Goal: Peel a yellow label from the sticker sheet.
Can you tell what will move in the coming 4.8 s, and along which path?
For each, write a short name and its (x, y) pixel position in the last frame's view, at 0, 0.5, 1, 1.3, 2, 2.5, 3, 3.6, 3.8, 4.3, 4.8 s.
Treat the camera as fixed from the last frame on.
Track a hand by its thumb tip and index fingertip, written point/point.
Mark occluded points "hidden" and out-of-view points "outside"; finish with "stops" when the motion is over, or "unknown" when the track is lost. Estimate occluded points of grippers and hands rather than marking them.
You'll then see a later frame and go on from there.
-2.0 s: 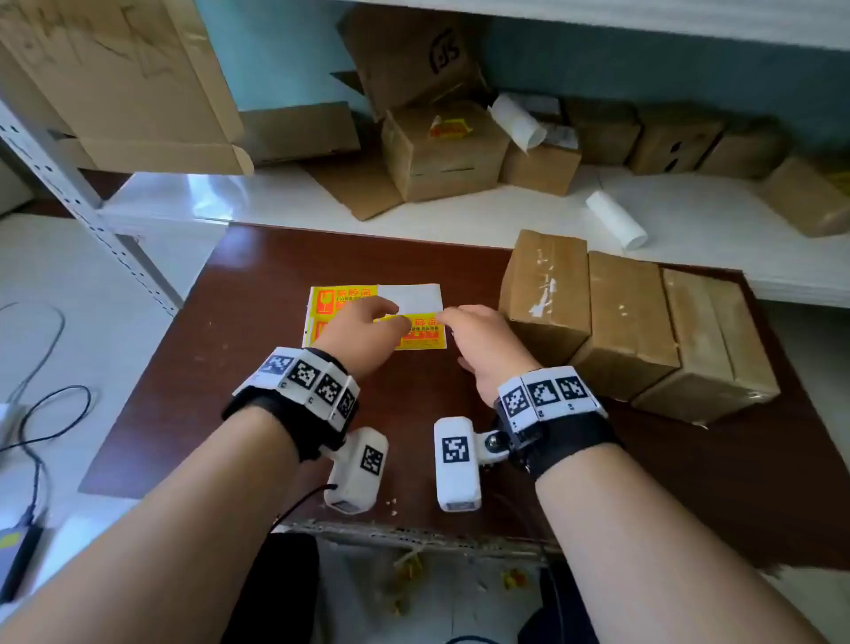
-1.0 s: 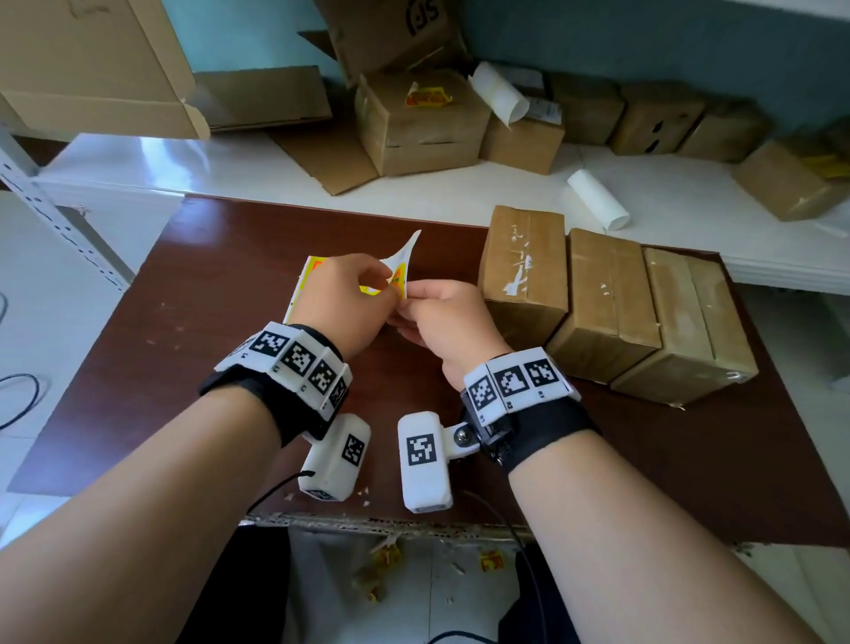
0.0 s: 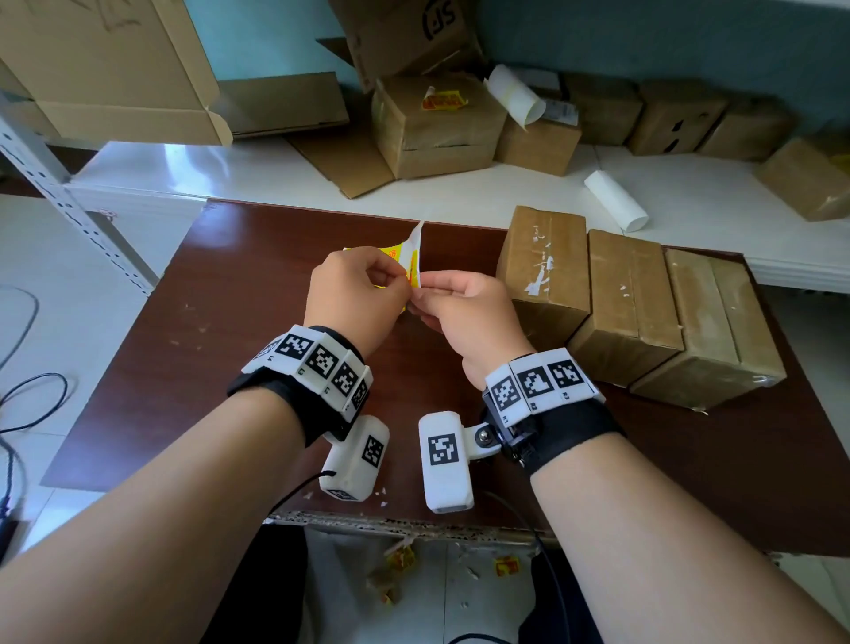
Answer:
sticker sheet with yellow labels: (394, 254) (398, 257) (392, 255) (394, 255) (394, 259) (381, 270) (381, 270) (407, 262) (409, 267) (403, 284) (402, 297)
left hand: (399, 280)/(405, 279) (405, 291)/(406, 283) (406, 285)/(408, 275) (405, 279)/(410, 271) (407, 273)/(417, 273) (400, 279)/(409, 267) (400, 270)/(407, 260) (398, 272)/(404, 263) (394, 273)/(402, 264) (391, 266)/(409, 262) (396, 265)/(406, 257)
right hand: (417, 295)/(414, 284) (426, 302)/(413, 286) (425, 296)/(413, 274) (424, 286)/(416, 266) (423, 276)/(419, 265) (424, 287)/(419, 266) (421, 287)/(417, 269) (420, 287)/(421, 281) (413, 289)/(422, 280) (411, 281)/(411, 264) (409, 277)/(412, 262)

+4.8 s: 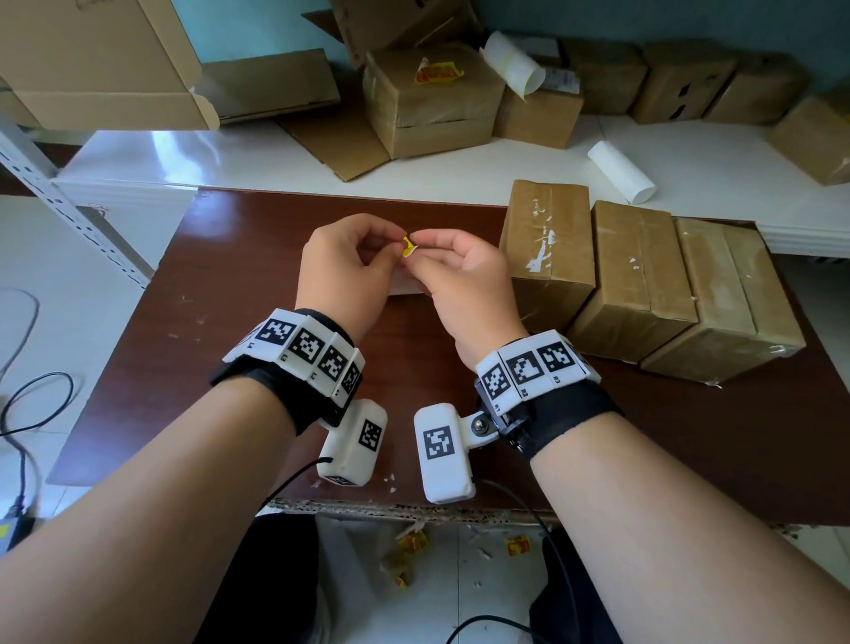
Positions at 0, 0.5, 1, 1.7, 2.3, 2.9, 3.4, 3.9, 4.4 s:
sticker sheet with yellow labels: (402, 279) (404, 280) (409, 281) (406, 292) (413, 291) (414, 292) (411, 273) (421, 252) (405, 243)
yellow fragile label: (408, 247) (412, 247) (413, 243) hidden hidden hidden hidden hidden (404, 225)
left hand: (395, 246)/(405, 236) (403, 240)/(401, 235) (402, 244)/(404, 241) (398, 252)/(399, 257) (412, 250)/(408, 258) (397, 255)/(406, 259) (401, 239)/(406, 232) (398, 236)/(405, 229) (388, 233)/(396, 220)
right hand: (410, 257)/(412, 242) (413, 259)/(416, 238) (413, 255)/(418, 234) (402, 262)/(423, 228) (413, 256)/(434, 224) (407, 261)/(429, 224) (413, 255)/(432, 212) stops

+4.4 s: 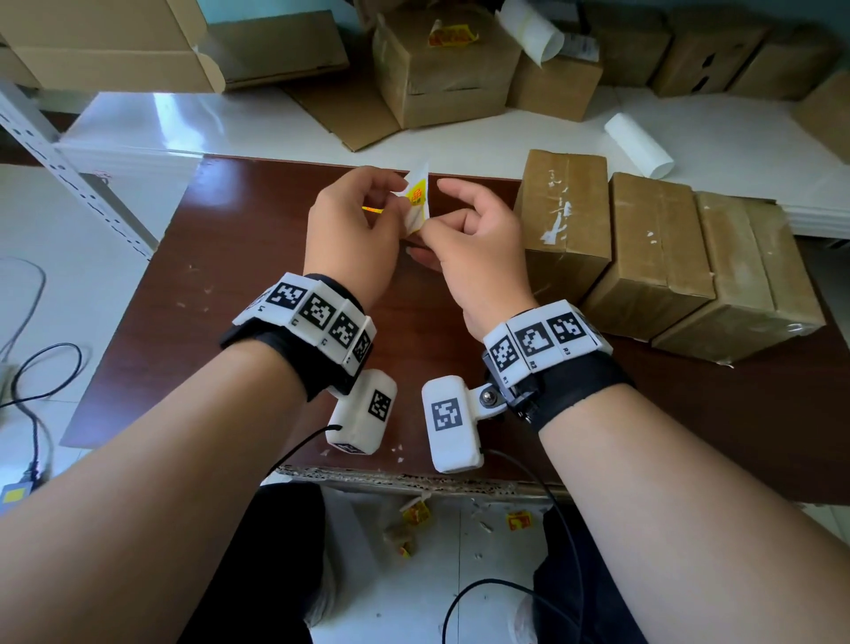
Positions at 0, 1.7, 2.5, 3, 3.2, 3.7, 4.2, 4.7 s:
sticker sheet with yellow labels: (416, 212) (415, 248) (396, 254) (383, 256) (387, 256) (384, 258) (379, 260) (385, 292)
yellow fragile label: (416, 194) (390, 241) (408, 286) (411, 281) (412, 274) (410, 281) (402, 289) (409, 252)
left hand: (399, 202)/(407, 188) (354, 230)/(366, 202) (391, 256)/(395, 248) (385, 264)/(382, 243) (392, 277)/(393, 279) (370, 301)/(387, 267) (375, 305)/(385, 268) (372, 295)/(375, 272)
right hand: (416, 221)/(440, 186) (434, 275)/(441, 282) (419, 247)/(425, 273) (424, 280)/(428, 291) (389, 293)/(414, 284) (435, 266)/(423, 280) (426, 270)/(427, 297) (413, 259)/(419, 264)

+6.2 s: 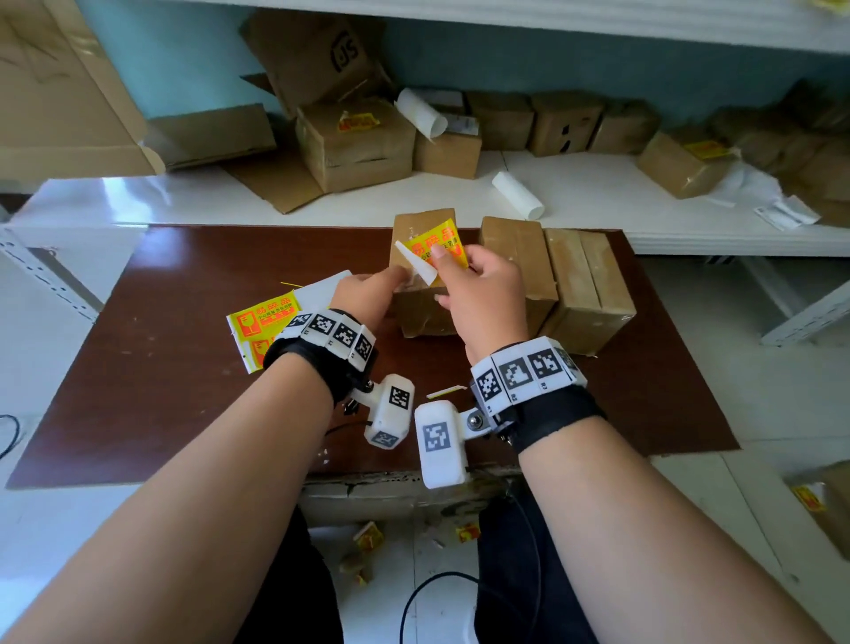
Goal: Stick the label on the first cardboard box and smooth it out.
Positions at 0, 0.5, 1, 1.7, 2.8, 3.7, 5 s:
yellow fragile label: (433, 250) (465, 307) (463, 266) (443, 276) (431, 264) (421, 270) (419, 293)
cardboard box with white scuffs: (425, 275) (419, 351) stops
left hand: (411, 272)/(401, 288) (401, 343)/(394, 364) (389, 249)/(386, 295) (421, 282)/(413, 313) (391, 255)/(394, 279) (381, 259)/(382, 286) (386, 282)/(384, 302)
right hand: (434, 242)/(430, 261) (451, 320)/(455, 327) (442, 275)/(453, 279) (429, 277)/(438, 288) (460, 263)/(452, 272) (448, 261)/(446, 282) (443, 285)/(450, 293)

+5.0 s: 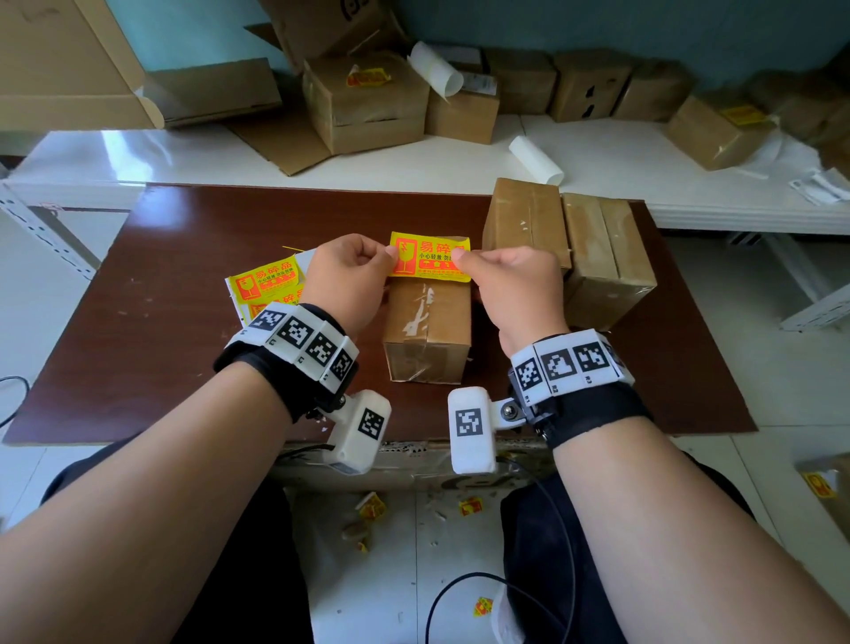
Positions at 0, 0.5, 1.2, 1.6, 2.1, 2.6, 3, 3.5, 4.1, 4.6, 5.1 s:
yellow fragile label: (430, 258) (430, 259) (433, 260) (433, 260) (433, 260) (434, 263) (433, 266) (428, 247) (424, 254) (421, 235) (424, 244)
cardboard box with white scuffs: (428, 319) (428, 319) (428, 319) (428, 319) (428, 319) (428, 319) (430, 312) (427, 278) (422, 284) (418, 265) (417, 275)
left hand: (395, 244)/(392, 265) (397, 246)/(391, 268) (400, 249)/(394, 268) (401, 250)/(392, 268) (402, 252)/(393, 268) (406, 256)/(396, 267) (404, 257)/(376, 255) (391, 243)/(364, 234) (391, 232)/(361, 236) (383, 254)/(375, 224) (401, 253)/(391, 216)
right hand: (456, 249)/(462, 259) (456, 250)/(468, 263) (454, 253)/(467, 264) (453, 253)/(469, 261) (452, 254)/(468, 264) (452, 256)/(467, 266) (452, 260)/(479, 247) (451, 242)/(483, 215) (463, 240)/(471, 219) (463, 255)/(475, 209) (427, 249)/(464, 200)

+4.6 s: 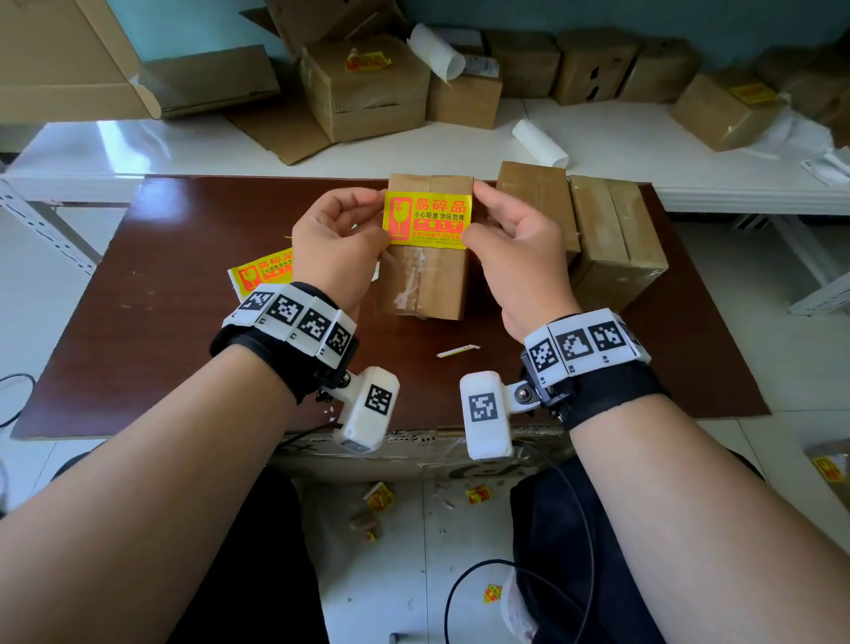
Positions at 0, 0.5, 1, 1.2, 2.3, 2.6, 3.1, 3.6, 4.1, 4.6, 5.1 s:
yellow fragile label: (426, 220) (430, 229) (430, 232) (429, 233) (431, 234) (431, 237) (430, 238) (429, 237) (429, 239) (430, 232) (429, 228)
left hand: (387, 240)/(380, 209) (406, 239)/(395, 200) (423, 235)/(393, 204) (423, 235)/(394, 202) (423, 237)/(399, 204) (425, 237)/(400, 205) (426, 236)/(403, 205) (419, 236)/(403, 210) (396, 219)/(407, 212) (421, 235)/(405, 207) (378, 251)/(409, 214)
right hand: (469, 239)/(481, 193) (433, 234)/(470, 183) (439, 232)/(471, 189) (437, 234)/(468, 191) (435, 237)/(473, 193) (432, 237)/(470, 193) (432, 239)/(470, 193) (438, 236)/(469, 193) (475, 212)/(468, 188) (436, 237)/(466, 195) (470, 242)/(474, 182)

